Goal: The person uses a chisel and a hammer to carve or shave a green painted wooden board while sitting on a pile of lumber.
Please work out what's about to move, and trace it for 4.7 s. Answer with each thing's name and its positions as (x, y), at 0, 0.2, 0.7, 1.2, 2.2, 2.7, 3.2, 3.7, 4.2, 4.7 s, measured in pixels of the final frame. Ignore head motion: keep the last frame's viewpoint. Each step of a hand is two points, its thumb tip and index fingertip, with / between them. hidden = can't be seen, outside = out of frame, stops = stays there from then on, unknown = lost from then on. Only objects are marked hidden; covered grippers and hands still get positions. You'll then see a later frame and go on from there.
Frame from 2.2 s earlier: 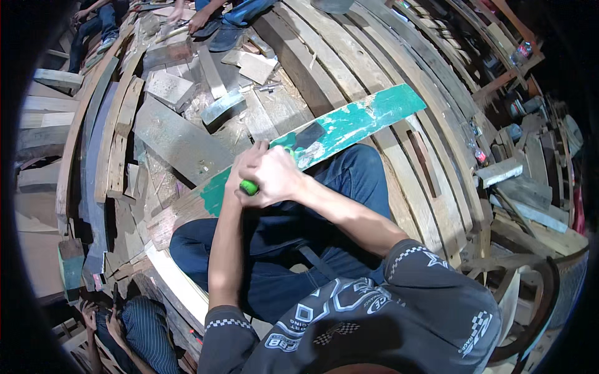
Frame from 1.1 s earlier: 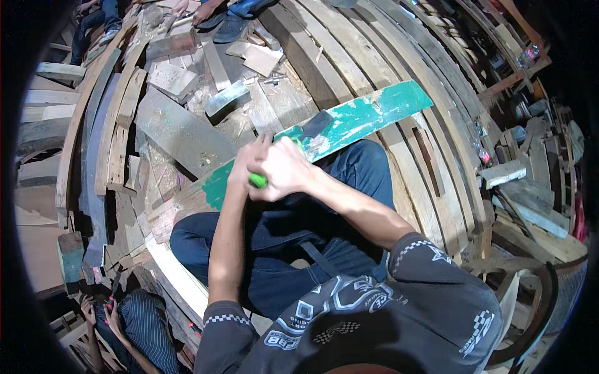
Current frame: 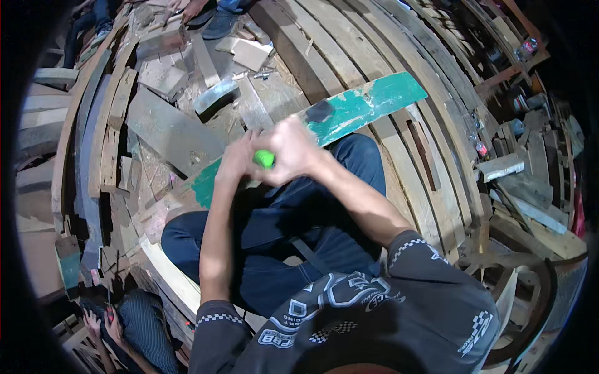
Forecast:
green-handled chisel: (265, 159) (267, 154) (236, 176) (256, 148) (264, 163) (272, 165) (273, 139) (282, 134) (282, 148) (279, 161)
left hand: (265, 163)/(257, 130) (267, 170)/(257, 134) (261, 158)/(255, 140) (258, 155)/(256, 139) (269, 169)/(257, 132) (268, 175)/(254, 132) (278, 180)/(259, 132) (278, 178)/(261, 131) (272, 177)/(257, 129) (271, 177)/(255, 131)
right hand: (260, 174)/(265, 158) (257, 162)/(264, 149) (232, 181)/(244, 165) (238, 167)/(253, 154) (257, 161)/(267, 146) (266, 165)/(280, 152) (262, 154)/(274, 140) (266, 146)/(274, 133) (273, 150)/(286, 139) (271, 163)/(283, 148)

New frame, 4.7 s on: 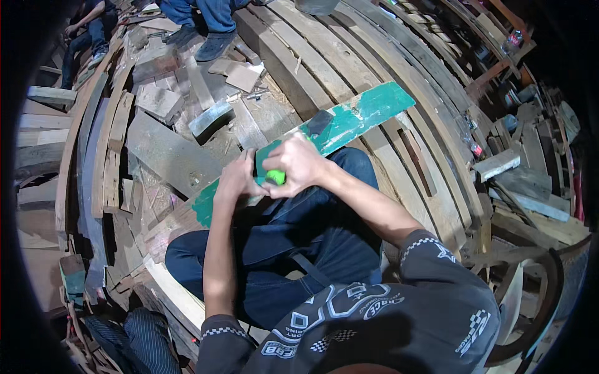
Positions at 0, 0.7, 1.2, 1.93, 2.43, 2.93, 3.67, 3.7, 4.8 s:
green-handled chisel: (276, 177) (291, 140) (277, 159) (259, 183) (267, 182) (294, 166) (309, 151) (306, 154) (308, 157)
right hand: (269, 179)/(280, 164) (273, 158)/(289, 149) (264, 165)/(274, 155) (254, 189)/(266, 173) (264, 190)/(275, 176) (286, 174)/(294, 161) (297, 195)/(302, 178) (296, 195)/(302, 178) (299, 172)/(310, 160)

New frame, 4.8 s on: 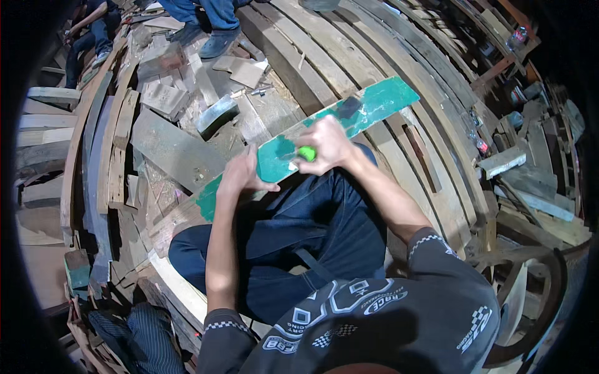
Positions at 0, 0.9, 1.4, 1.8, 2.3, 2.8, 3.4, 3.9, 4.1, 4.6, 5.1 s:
green-handled chisel: (307, 153) (301, 188) (302, 181) (316, 146) (316, 143) (311, 162) (320, 135) (321, 129) (311, 149) (322, 145) (335, 148)
right hand: (299, 169)/(309, 157) (300, 188)/(306, 174) (302, 185)/(309, 171) (305, 163)/(314, 149) (306, 159)/(313, 146) (303, 170)/(308, 155) (304, 153)/(316, 143) (308, 143)/(318, 133) (308, 152)/(320, 137) (322, 141)/(331, 131) (334, 146)/(344, 136)

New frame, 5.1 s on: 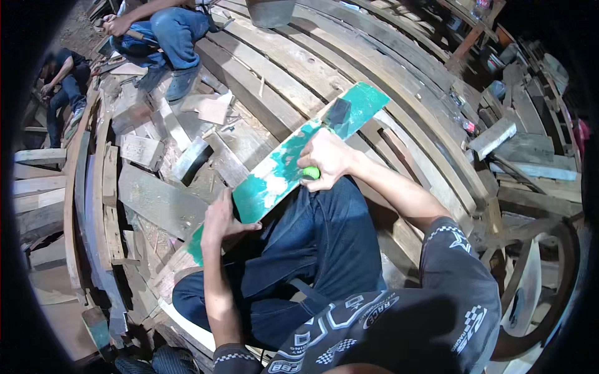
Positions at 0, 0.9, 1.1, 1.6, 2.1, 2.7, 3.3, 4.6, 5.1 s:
green-handled chisel: (311, 172) (308, 136) (305, 152) (294, 159) (296, 167) (295, 159) (307, 135) (301, 140) (300, 145)
right hand: (309, 170)/(317, 157) (298, 144)/(310, 133) (299, 156)/(310, 143) (291, 158)/(302, 146) (291, 168)/(301, 154) (290, 161)/(300, 149) (294, 149)/(308, 138) (294, 154)/(307, 141) (296, 158)/(308, 148)

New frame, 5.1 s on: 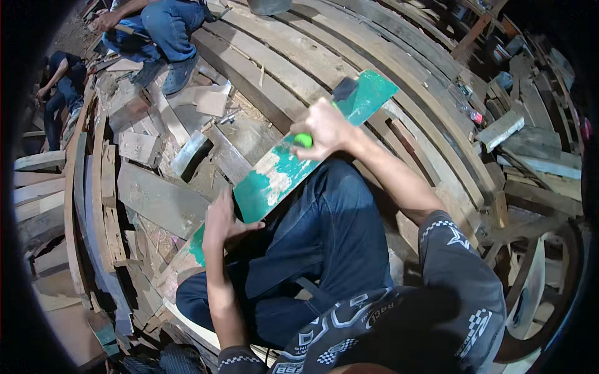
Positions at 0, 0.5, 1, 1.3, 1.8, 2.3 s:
green-handled chisel: (303, 140) (305, 153) (312, 152) (355, 132) stops
left hand: (260, 225)/(230, 188) (259, 226)/(229, 188) (260, 222)/(231, 185) (263, 202)/(247, 182) (273, 206)/(244, 170) (276, 200)/(251, 167)
right hand: (299, 154)/(312, 142) (300, 160)/(311, 145) (311, 154)/(321, 141) (347, 138)/(351, 124) (343, 135)/(339, 122) (342, 140)/(341, 123)

